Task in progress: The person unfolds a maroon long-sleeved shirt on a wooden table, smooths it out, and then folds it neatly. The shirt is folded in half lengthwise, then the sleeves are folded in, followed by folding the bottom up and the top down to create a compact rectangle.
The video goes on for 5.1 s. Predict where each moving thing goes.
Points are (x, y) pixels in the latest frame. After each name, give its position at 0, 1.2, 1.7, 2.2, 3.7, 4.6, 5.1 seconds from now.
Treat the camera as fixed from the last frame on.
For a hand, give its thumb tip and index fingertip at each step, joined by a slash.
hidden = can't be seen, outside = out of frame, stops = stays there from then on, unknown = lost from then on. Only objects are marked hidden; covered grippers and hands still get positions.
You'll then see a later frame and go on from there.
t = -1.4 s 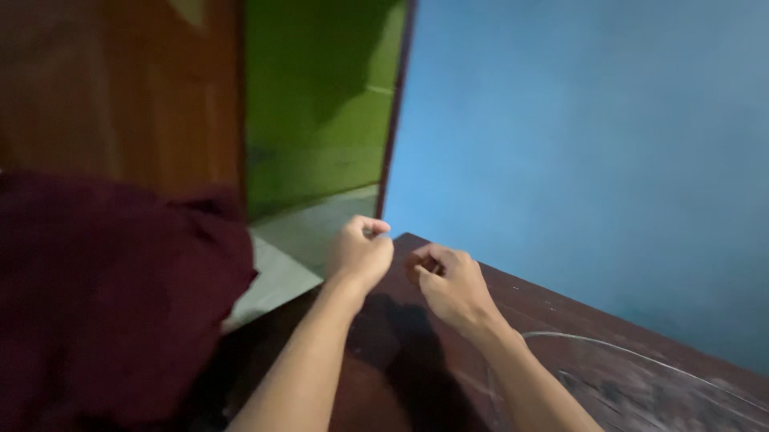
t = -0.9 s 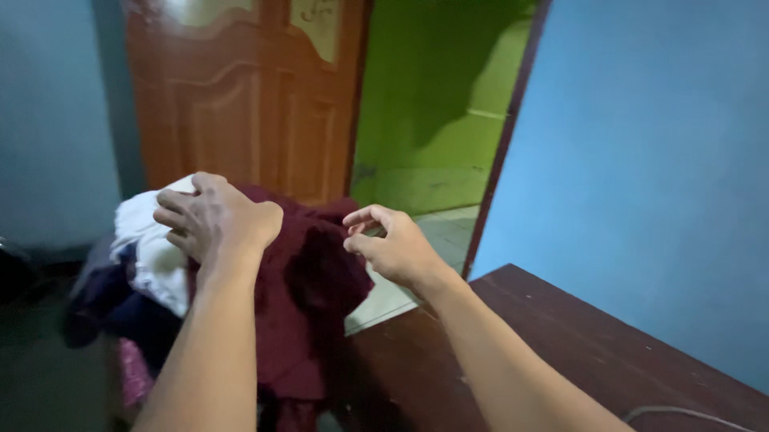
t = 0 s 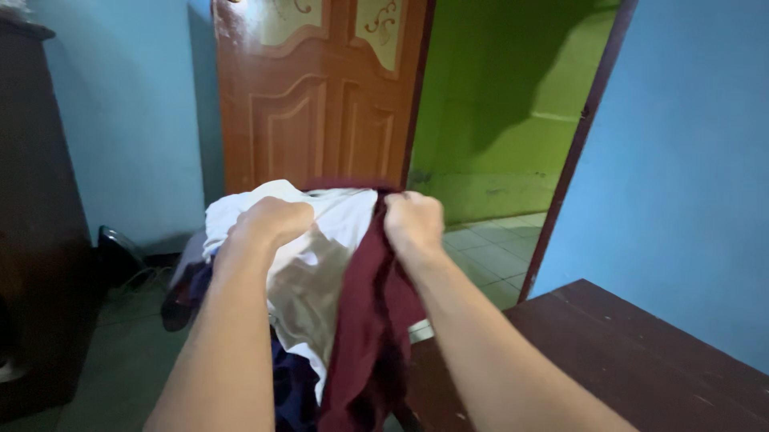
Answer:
maroon long-sleeved shirt: (370, 306) outside outside outside outside outside outside
left hand: (301, 219)/(284, 212) outside outside outside outside outside outside
right hand: (393, 201)/(391, 203) outside outside outside outside outside outside

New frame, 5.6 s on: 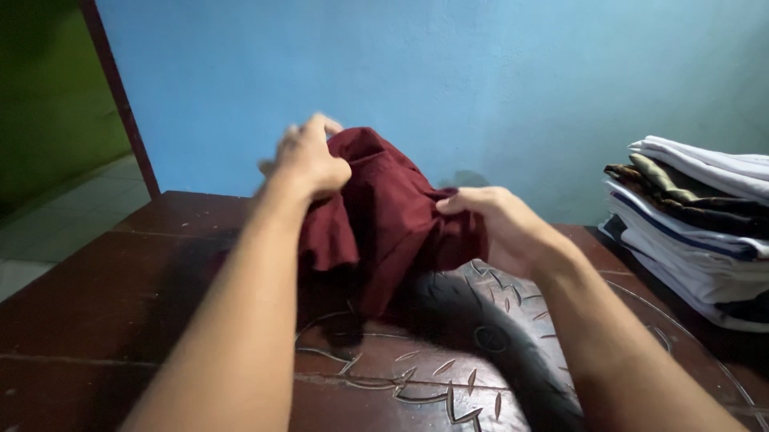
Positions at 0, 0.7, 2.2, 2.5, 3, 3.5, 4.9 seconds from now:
maroon long-sleeved shirt: (379, 216) (343, 256) (395, 158) (406, 181) (396, 153) (393, 180) (377, 177)
left hand: (330, 170)/(331, 132) (365, 233)/(367, 218) (315, 157)/(334, 136) (297, 169)/(297, 147) (324, 170)/(297, 105) (292, 166)/(280, 108) (192, 130)/(223, 130)
right hand: (448, 205)/(430, 209) (385, 244)/(372, 246) (535, 171)/(545, 163) (535, 173)/(547, 176) (558, 172)/(556, 164) (557, 167)/(568, 169) (555, 162)/(578, 167)

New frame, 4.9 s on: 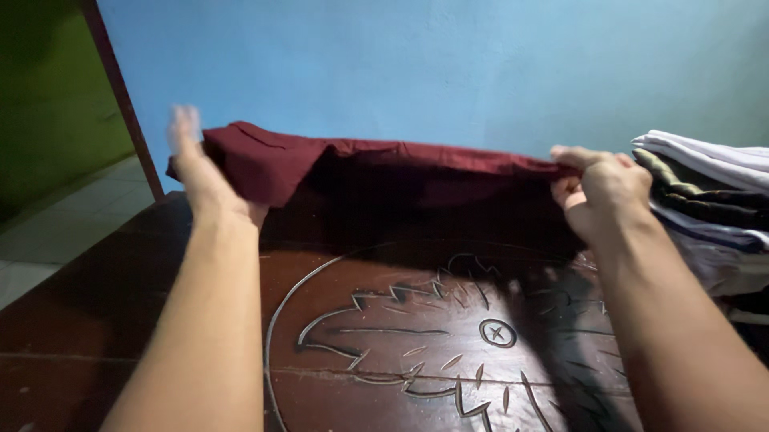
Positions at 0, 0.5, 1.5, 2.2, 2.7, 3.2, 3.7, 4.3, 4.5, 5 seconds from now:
maroon long-sleeved shirt: (384, 168) (386, 215) (362, 215) (356, 238) (353, 270) (363, 253) (357, 239) (362, 238) (365, 249) (363, 299)
left hand: (199, 121)/(230, 122) (231, 182)/(200, 174) (319, 210)/(299, 186) (343, 251)/(307, 222) (291, 204)/(276, 206) (313, 203)/(285, 187) (320, 176)/(315, 179) (319, 173)/(313, 169) (317, 195)/(296, 172) (282, 261)/(244, 232)
right hand: (565, 152)/(588, 156) (605, 208)/(706, 219) (545, 174)/(568, 136) (588, 255)/(587, 271) (599, 254)/(607, 213) (484, 227)/(500, 207) (481, 206)/(497, 201) (496, 206)/(516, 200) (488, 220)/(530, 204) (515, 286)/(536, 294)

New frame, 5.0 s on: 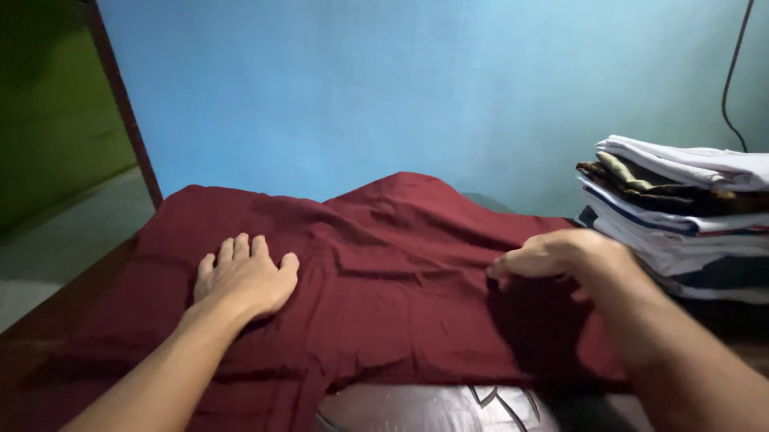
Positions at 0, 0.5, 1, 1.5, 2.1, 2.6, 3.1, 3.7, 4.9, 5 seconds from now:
maroon long-sleeved shirt: (361, 288) (335, 306) (330, 291) (353, 297) (370, 295) (367, 301) (362, 306) (358, 298) (323, 302) (311, 301)
left hand: (288, 257)/(252, 233) (203, 213)/(186, 196) (294, 172)/(311, 172) (325, 206)/(311, 219) (369, 231)/(381, 244) (311, 237)/(328, 234) (321, 209)/(289, 218) (263, 216)/(266, 209) (241, 237)/(203, 248) (234, 256)/(201, 259)
right hand: (492, 271)/(512, 280) (401, 217)/(406, 193) (372, 240)/(377, 221) (413, 210)/(415, 215) (414, 210)/(411, 207) (410, 230)/(430, 227) (436, 246)/(434, 246) (440, 251)/(428, 252) (338, 239)/(334, 236) (331, 240)/(334, 236)

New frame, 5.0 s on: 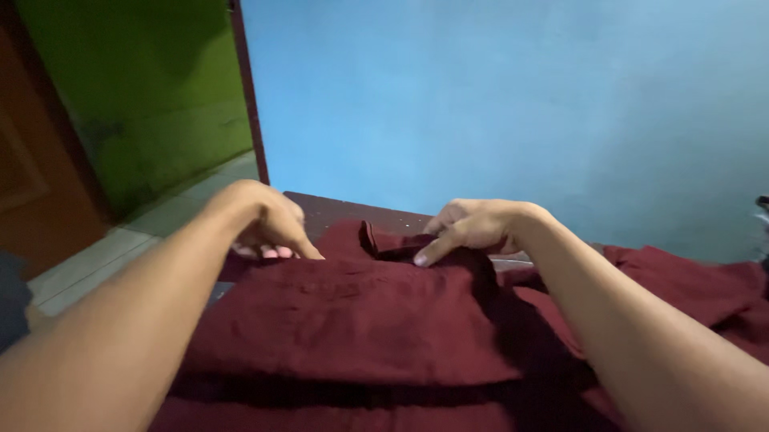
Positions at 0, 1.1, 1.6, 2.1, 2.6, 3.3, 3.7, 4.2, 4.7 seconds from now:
maroon long-sleeved shirt: (390, 324) (414, 330) (423, 318) (438, 319) (455, 306) (465, 345) (456, 344) (447, 327) (452, 336)
left hand: (321, 263)/(290, 261) (285, 264)/(250, 252) (283, 159)/(259, 106) (414, 242)/(386, 213) (418, 218)/(396, 203) (407, 269)/(382, 236) (367, 224)/(349, 198) (334, 214)/(315, 194) (333, 219)/(314, 198)
right hand: (420, 262)/(422, 256) (551, 266)/(539, 258) (587, 239)/(592, 214) (613, 246)/(621, 244) (592, 265)/(617, 245) (635, 334)/(667, 319) (622, 280)/(656, 257) (604, 280)/(630, 256) (604, 281)/(632, 256)

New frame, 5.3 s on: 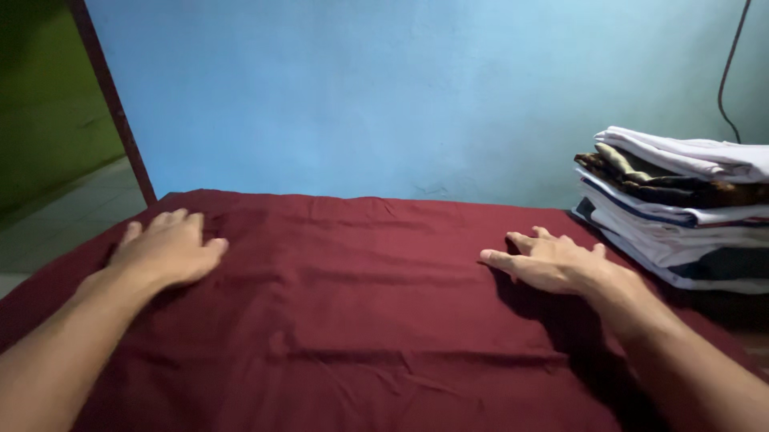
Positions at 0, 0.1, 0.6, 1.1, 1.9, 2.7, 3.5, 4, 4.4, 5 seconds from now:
maroon long-sleeved shirt: (361, 312) (363, 313) (365, 303) (369, 298) (368, 319) (365, 331) (368, 316) (363, 298) (369, 310) (382, 311)
left hand: (224, 239)/(196, 212) (267, 241)/(234, 217) (294, 228)/(262, 202) (289, 217)/(268, 192) (276, 267)/(243, 222) (341, 383)/(366, 281) (368, 337)/(363, 291) (313, 221)/(300, 209) (363, 305)/(354, 245) (343, 232)/(347, 257)
right hand: (487, 255)/(514, 246) (477, 257)/(504, 259) (454, 242)/(480, 215) (474, 231)/(497, 208) (495, 271)/(520, 244) (481, 420)/(434, 336) (437, 223)/(437, 227) (467, 294)/(455, 223) (493, 248)/(476, 235) (457, 258)/(458, 253)

